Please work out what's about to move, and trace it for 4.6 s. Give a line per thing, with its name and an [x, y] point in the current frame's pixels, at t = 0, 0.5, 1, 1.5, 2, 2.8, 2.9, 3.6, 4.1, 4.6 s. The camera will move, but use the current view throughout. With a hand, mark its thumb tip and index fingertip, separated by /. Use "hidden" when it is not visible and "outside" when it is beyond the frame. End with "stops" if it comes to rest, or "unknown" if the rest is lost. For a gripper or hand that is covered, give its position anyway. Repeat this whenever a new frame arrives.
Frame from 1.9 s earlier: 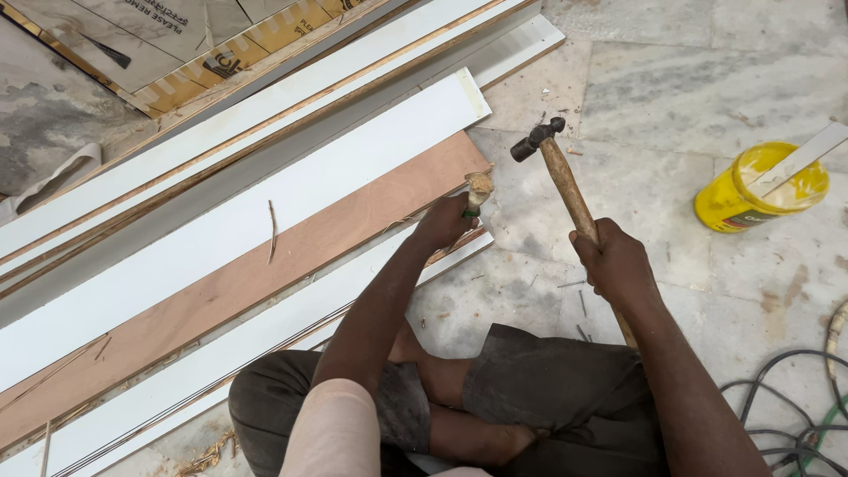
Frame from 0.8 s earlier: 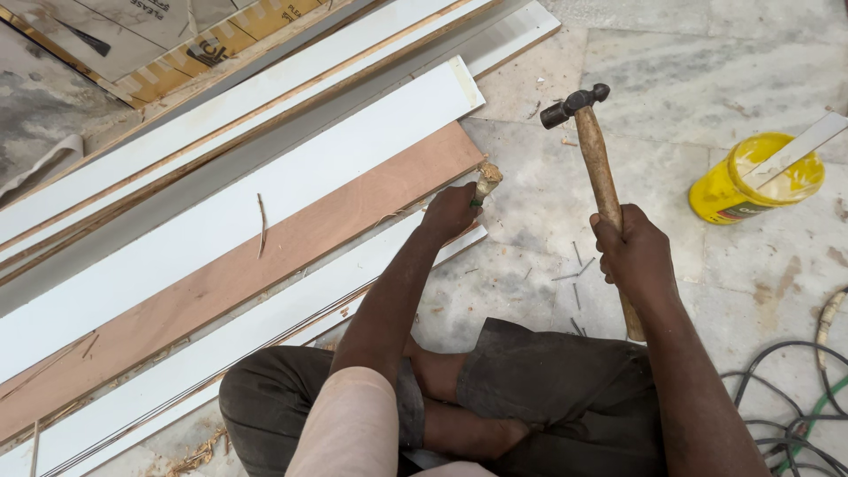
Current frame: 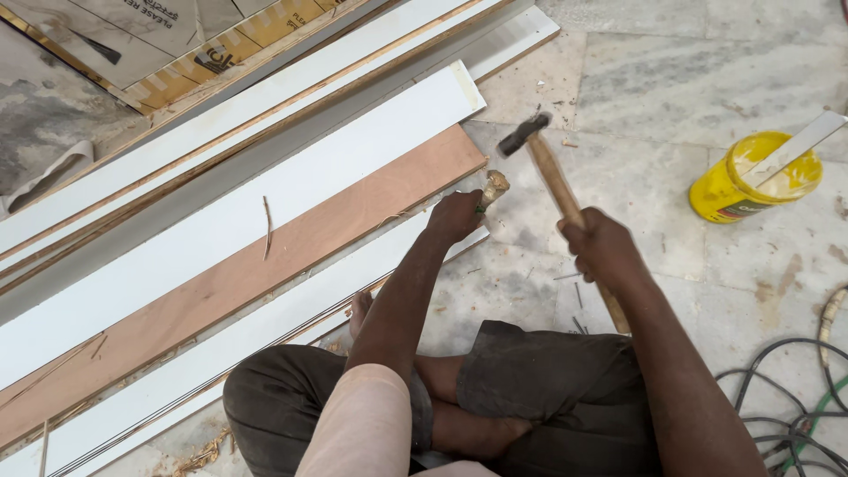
ball-peen hammer with wooden handle: [559, 189] [574, 176] [538, 208] [547, 211] [543, 204] [584, 199] [578, 198] [521, 212] [535, 203] [531, 211]
chisel with worn wooden handle: [478, 207] [458, 216] [467, 204] [469, 213] [461, 208] [420, 214] [390, 207] [436, 206] [452, 205] [464, 206]
left hand: [481, 215]/[476, 208] [463, 230]/[455, 219] [470, 208]/[467, 204] [478, 220]/[467, 213] [463, 215]/[459, 209] [427, 225]/[421, 216] [396, 213]/[391, 205] [444, 211]/[435, 204] [461, 209]/[454, 202] [468, 212]/[466, 206]
right hand: [563, 221]/[572, 235] [567, 211]/[576, 225] [541, 231]/[552, 243] [544, 236]/[555, 250] [542, 229]/[551, 242] [569, 221]/[572, 237] [564, 222]/[567, 237] [513, 240]/[521, 248] [524, 233]/[531, 239] [527, 245]/[535, 255]

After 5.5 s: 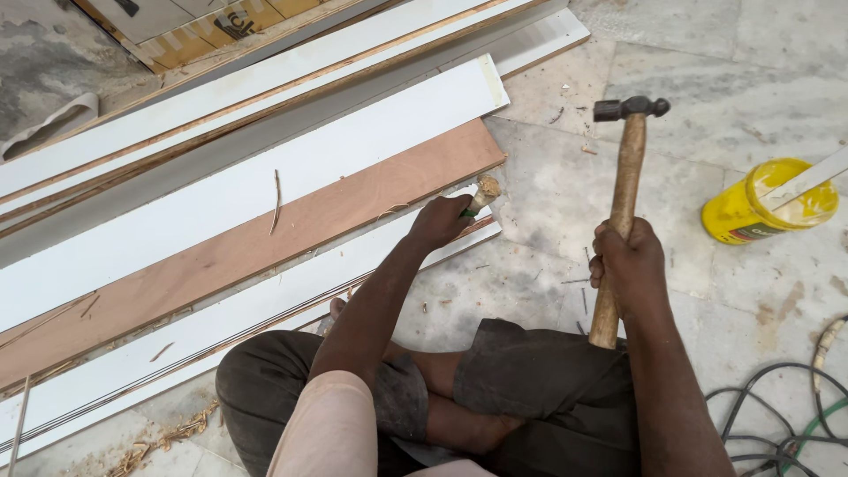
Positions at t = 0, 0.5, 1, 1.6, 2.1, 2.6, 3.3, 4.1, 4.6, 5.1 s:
ball-peen hammer with wooden handle: [625, 188] [599, 185] [603, 187] [541, 232] [610, 183] [555, 219] [544, 221] [525, 264] [562, 251] [516, 253]
chisel with worn wooden handle: [469, 212] [472, 209] [455, 217] [457, 223] [459, 216] [464, 219] [452, 227] [443, 241] [432, 238] [418, 240]
left hand: [472, 221]/[468, 214] [472, 217]/[469, 212] [460, 224]/[454, 218] [460, 230]/[455, 220] [465, 225]/[462, 216] [464, 226]/[461, 219] [453, 231]/[451, 226] [446, 246]/[444, 238] [434, 242]/[432, 238] [414, 245]/[413, 240]
right hand: [601, 232]/[601, 230] [576, 229]/[580, 235] [582, 230]/[584, 232] [536, 259]/[540, 265] [579, 235]/[583, 235] [542, 252]/[550, 257] [537, 254]/[540, 259] [515, 286]/[522, 295] [549, 272]/[551, 278] [512, 276]/[514, 281]

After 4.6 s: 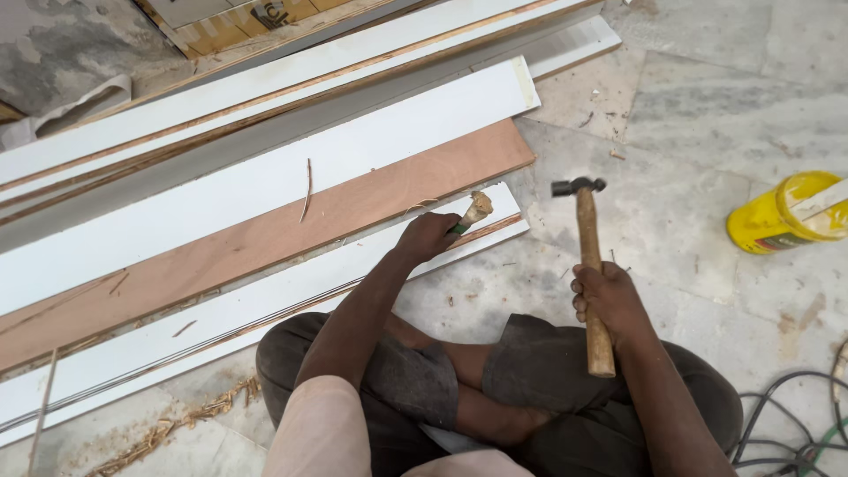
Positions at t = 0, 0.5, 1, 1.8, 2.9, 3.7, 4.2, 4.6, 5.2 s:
ball-peen hammer with wooden handle: [590, 246] [543, 246] [577, 228] [521, 247] [535, 236] [539, 225] [573, 204] [558, 216] [546, 231]
chisel with worn wooden handle: [456, 229] [440, 231] [398, 222] [445, 198] [454, 228] [451, 224] [450, 225] [439, 232] [412, 225]
left hand: [457, 233]/[456, 229] [436, 236]/[436, 231] [402, 231]/[397, 226] [460, 198]/[452, 187] [460, 233]/[455, 226] [456, 233]/[449, 224] [456, 236]/[450, 225] [446, 242]/[440, 232] [422, 235]/[413, 226]
right hand: [576, 266]/[577, 272] [538, 269]/[539, 274] [558, 255]/[563, 260] [514, 264]/[512, 266] [525, 265]/[527, 268] [530, 265]/[533, 257] [541, 251]/[547, 245] [523, 267]/[526, 262] [528, 261]/[530, 260]

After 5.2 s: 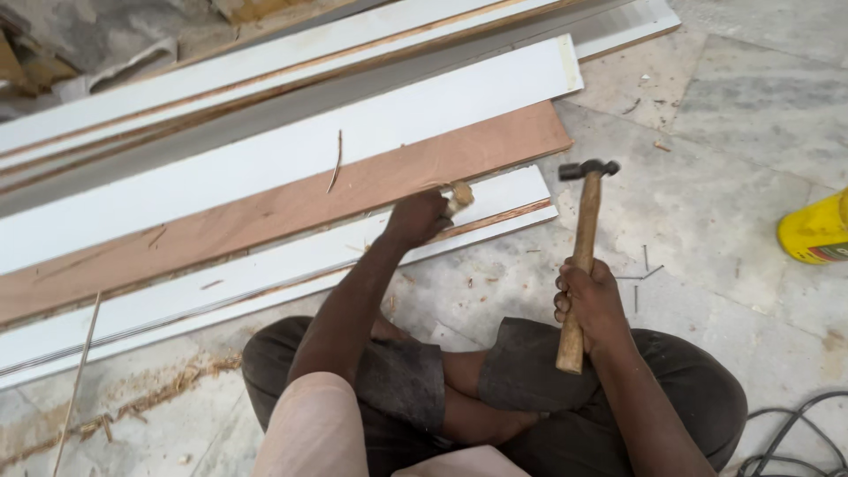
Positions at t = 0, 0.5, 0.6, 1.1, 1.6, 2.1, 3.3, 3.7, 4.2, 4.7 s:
ball-peen hammer with wooden handle: [586, 236] [556, 245] [555, 244] [563, 243] [584, 216] [544, 226] [530, 249] [541, 261] [543, 240] [527, 250]
chisel with worn wooden handle: [440, 213] [289, 207] [335, 189] [503, 214] [500, 210] [499, 208] [461, 221] [468, 241] [458, 212] [462, 215]
left hand: [450, 225]/[441, 214] [309, 199]/[302, 195] [351, 184]/[344, 173] [522, 223]/[522, 204] [520, 206]/[511, 196] [522, 209]/[513, 197] [480, 221]/[470, 210] [487, 251]/[482, 235] [474, 210]/[466, 195] [481, 214]/[471, 200]
right hand: [562, 266]/[564, 265] [541, 276]/[543, 275] [540, 276]/[542, 275] [546, 269]/[549, 271] [566, 251]/[568, 248] [540, 270]/[540, 259] [526, 293]/[529, 283] [531, 287]/[534, 288] [530, 278]/[531, 278] [521, 284]/[527, 291]

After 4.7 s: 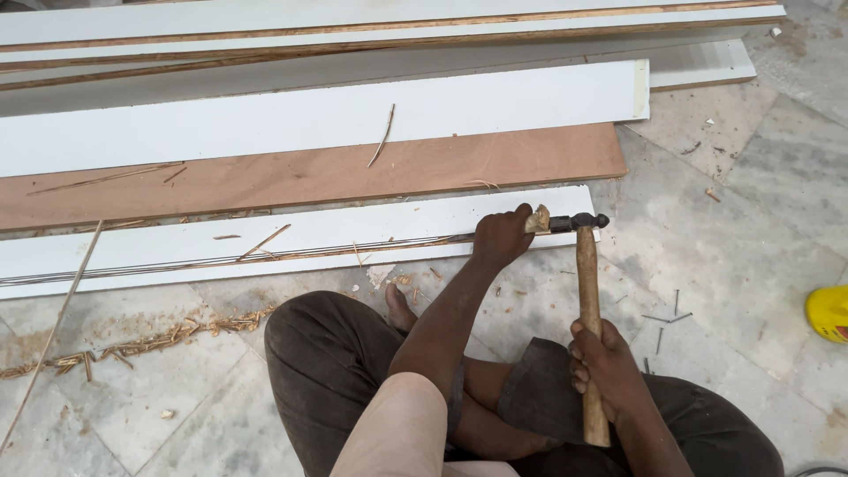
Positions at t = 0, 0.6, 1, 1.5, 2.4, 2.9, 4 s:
ball-peen hammer with wooden handle: [588, 289] [611, 276] [629, 272] [655, 263] [575, 290] [553, 296] [532, 319]
chisel with worn wooden handle: [510, 229] [503, 232] [500, 228] [503, 227] [495, 231] [474, 231] [400, 192]
left hand: [531, 234]/[525, 216] [524, 234]/[517, 222] [521, 232]/[516, 215] [520, 230]/[516, 214] [510, 238]/[507, 222] [493, 239]/[491, 222] [416, 182]/[406, 171]
right hand: [575, 324]/[578, 332] [586, 323]/[585, 324] [598, 323]/[597, 316] [597, 314]/[599, 310] [546, 329]/[549, 329] [537, 334]/[537, 334] [521, 334]/[519, 337]

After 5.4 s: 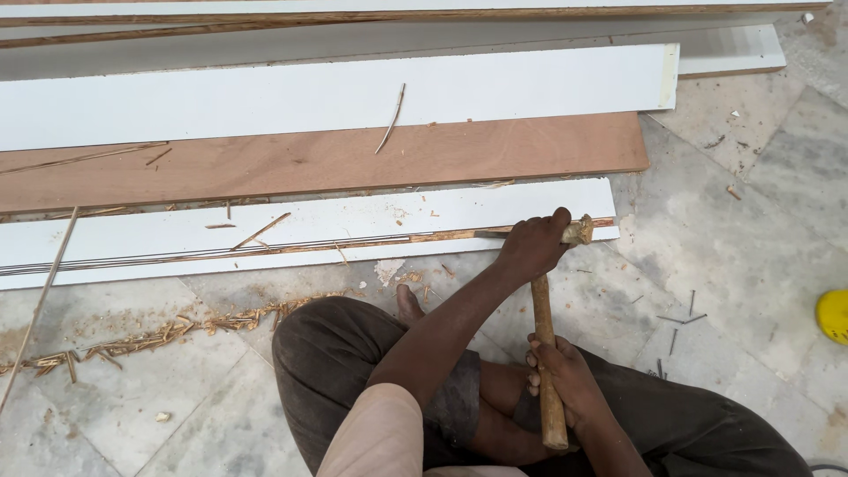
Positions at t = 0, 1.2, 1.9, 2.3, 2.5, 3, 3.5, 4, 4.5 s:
ball-peen hammer with wooden handle: [542, 313] [663, 282] [666, 277] [666, 292] [591, 300] [577, 297] [629, 309] [630, 301] [651, 273]
chisel with worn wooden handle: [541, 233] [529, 228] [512, 226] [513, 229] [495, 225] [488, 222] [532, 232] [563, 221] [556, 216]
left hand: [566, 247]/[558, 228] [545, 235]/[544, 219] [528, 235]/[529, 219] [527, 237]/[527, 223] [506, 232]/[507, 215] [502, 227]/[502, 211] [549, 247]/[552, 229] [579, 231]/[580, 214] [572, 219]/[572, 203]
right hand: [534, 340]/[529, 341] [620, 338]/[621, 326] [613, 338]/[616, 324] [607, 342]/[611, 329] [583, 342]/[578, 332] [562, 345]/[558, 333] [598, 344]/[597, 335] [601, 338]/[599, 329] [625, 324]/[626, 310]

